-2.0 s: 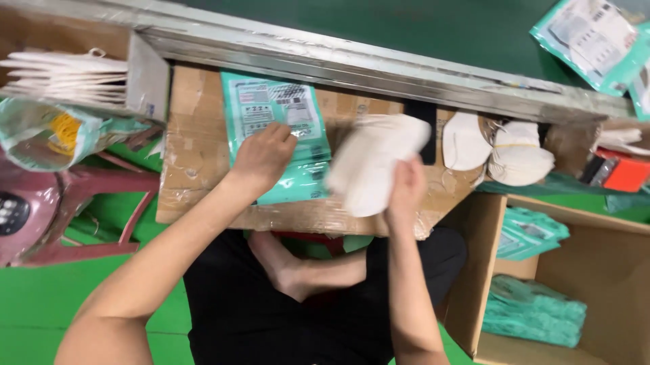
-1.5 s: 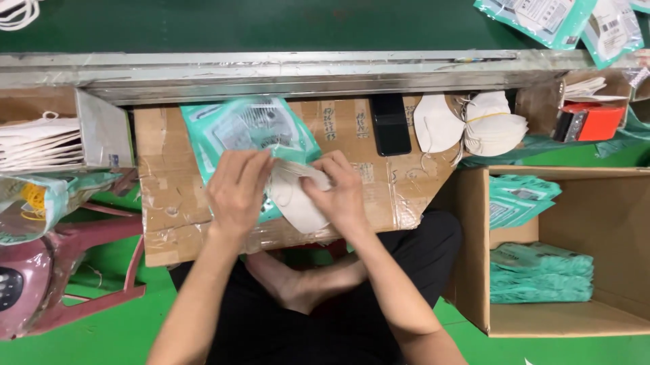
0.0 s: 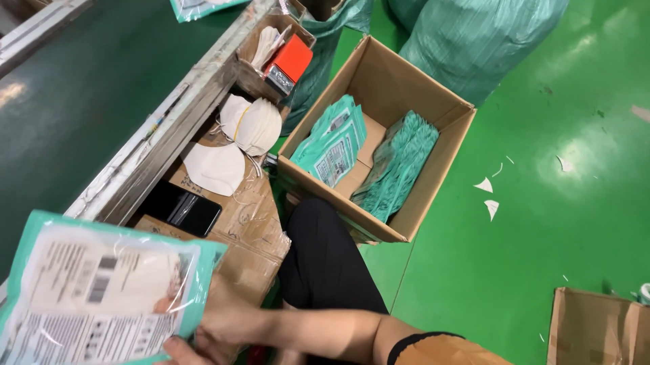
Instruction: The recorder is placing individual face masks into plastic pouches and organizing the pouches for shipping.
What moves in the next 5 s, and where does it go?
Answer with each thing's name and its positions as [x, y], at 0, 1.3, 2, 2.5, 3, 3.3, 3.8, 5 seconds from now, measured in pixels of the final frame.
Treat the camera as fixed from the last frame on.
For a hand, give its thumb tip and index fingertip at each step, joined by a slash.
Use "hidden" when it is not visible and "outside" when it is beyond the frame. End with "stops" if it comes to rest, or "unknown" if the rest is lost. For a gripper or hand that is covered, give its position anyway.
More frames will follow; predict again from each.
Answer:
stack of white face masks: [117, 279] [189, 325] hidden hidden hidden hidden hidden hidden
teal plastic pouch: [107, 292] [232, 278] [159, 201] outside stops
stack of white face masks: hidden outside outside outside [208, 255] [222, 236] [222, 230] [133, 319]
teal plastic pouch: hidden [66, 354] [66, 354] [66, 354] [66, 354] [66, 354] [66, 354] [46, 362]
right hand: [167, 309]/[166, 298] [199, 256]/[204, 252] [88, 264]/[99, 257] [93, 256]/[46, 230] [221, 266]/[189, 200] [234, 244]/[209, 182] [231, 253]/[213, 190] [134, 286]/[118, 282]

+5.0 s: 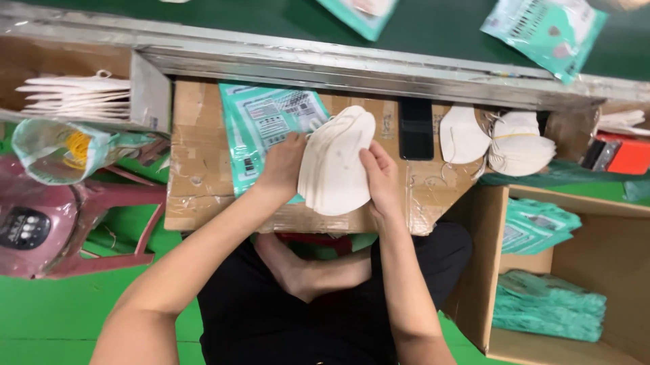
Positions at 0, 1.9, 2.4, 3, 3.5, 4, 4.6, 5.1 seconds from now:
stack of white face masks: [337, 162] [371, 149] [369, 193] [368, 250] hidden hidden hidden hidden
teal plastic pouch: [282, 120] [374, 146] [419, 226] [360, 236] [411, 218] [469, 70] stops
teal plastic pouch: hidden hidden hidden [337, 132] [337, 132] [337, 132] [303, 156] [324, 149]
pile of flat teal pouches: [259, 152] [259, 152] [259, 152] [259, 152] [259, 152] [275, 163] [294, 182] [324, 169]
right hand: [364, 151]/[358, 137] [365, 196]/[366, 182] [452, 224]/[489, 210] [416, 228]/[419, 234] [425, 212]/[435, 203] [362, 180]/[355, 140] [352, 148]/[350, 135] unknown

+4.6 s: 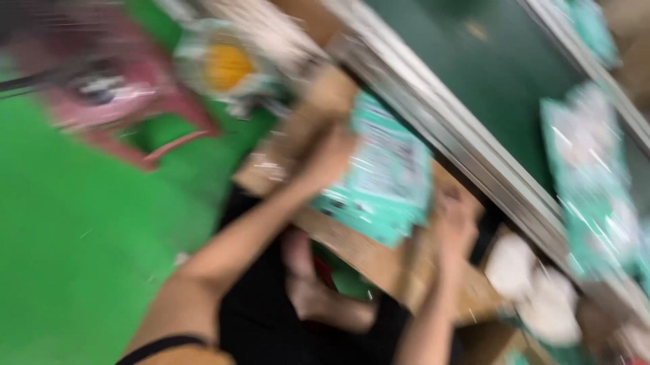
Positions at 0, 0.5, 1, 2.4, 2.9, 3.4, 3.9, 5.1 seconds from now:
stack of white face masks: hidden hidden [497, 21] hidden [478, 319] [510, 275] [447, 213] [503, 226]
teal plastic pouch: [391, 167] [403, 173] [404, 182] [417, 161] [417, 161] [417, 161] [455, 137] [483, 191]
pile of flat teal pouches: [374, 182] [395, 181] [394, 193] [403, 162] stops
left hand: [362, 138]/[348, 130] [394, 164]/[375, 141] [380, 153]/[381, 130] unknown

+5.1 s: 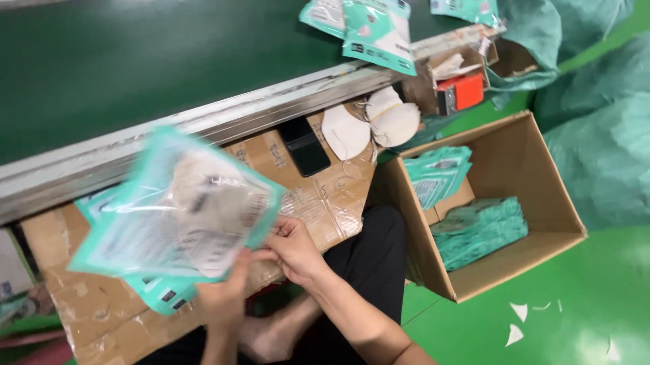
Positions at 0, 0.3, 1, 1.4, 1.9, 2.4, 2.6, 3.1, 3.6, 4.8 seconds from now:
stack of white face masks: [215, 208] [224, 222] [265, 278] [267, 281] hidden hidden hidden hidden hidden hidden
teal plastic pouch: [181, 208] [219, 216] [259, 271] [261, 272] [257, 221] [261, 51] stops
stack of white face masks: hidden hidden [54, 90] [54, 90] [54, 90] [16, 88] [239, 183] [296, 208] [303, 211] [301, 190]
left hand: [243, 251]/[227, 235] [262, 277]/[259, 265] [199, 285]/[196, 268] [222, 278]/[220, 261] [219, 235]/[207, 216] [56, 89]/[56, 66] [248, 187]/[258, 168] [277, 231]/[252, 196] [305, 239]/[259, 190] [181, 256]/[182, 236]
right hand: [257, 236]/[250, 230] [272, 232]/[273, 212] [291, 222]/[292, 219] [281, 235]/[284, 229] [257, 209]/[262, 203] [240, 179]/[229, 147] [268, 186]/[263, 145] [300, 228]/[295, 212] [311, 220]/[324, 164] [311, 185]/[304, 176]

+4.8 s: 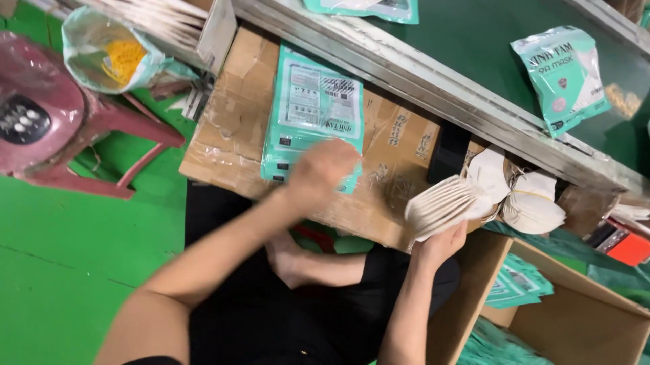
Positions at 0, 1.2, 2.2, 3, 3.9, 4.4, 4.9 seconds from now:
stack of white face masks: [445, 207] [361, 181] [408, 156] [417, 252] [478, 192] [505, 165] [611, 103]
teal plastic pouch: [320, 101] [364, 112] [397, 143] [403, 234] [428, 264] [501, 156] [598, 92]
left hand: [342, 170]/[356, 158] [361, 151]/[359, 147] [406, 266]/[415, 252] [362, 195]/[368, 185] [412, 253]/[427, 246] [513, 117]/[496, 121] [517, 159]/[553, 106]
right hand: [453, 211]/[452, 199] [378, 164]/[388, 160] [406, 204]/[406, 197] [471, 247]/[471, 247] [453, 270]/[463, 267] [598, 294]/[623, 290] [632, 295]/outside

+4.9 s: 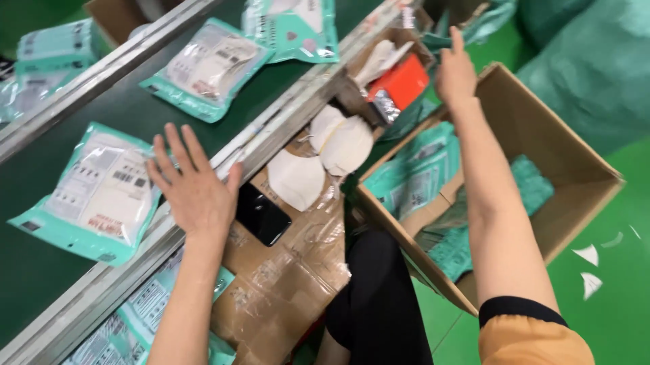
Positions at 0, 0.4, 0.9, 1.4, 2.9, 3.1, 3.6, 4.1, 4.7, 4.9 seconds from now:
stack of white face masks: hidden hidden hidden hidden [264, 282] [266, 284] [269, 247] [219, 298] [206, 335] [211, 346]
teal plastic pouch: [171, 284] [171, 284] [171, 284] [149, 286] [102, 363] [102, 363] [102, 363] [99, 357] outside [116, 347]
pile of flat teal pouches: [127, 330] [127, 330] [127, 330] [136, 356] outside stops
open green woven sack: [467, 22] [449, 18] hidden hidden [341, 116] [341, 116] hidden hidden hidden hidden
left hand: [238, 165]/[184, 129] [240, 155]/[189, 122] [234, 155]/[184, 127] outside [278, 298]/[209, 270] [275, 298]/[218, 268] [216, 349]/[189, 337] outside outside outside
right hand: [443, 67]/[439, 46] [439, 47]/[433, 44] [356, 164]/[345, 160] [192, 254]/[189, 236] [267, 292]/[263, 235] [263, 300]/[260, 236] [286, 247]/[280, 232] [223, 279]/[212, 262] [203, 318]/[196, 302] [205, 331]/[205, 320]

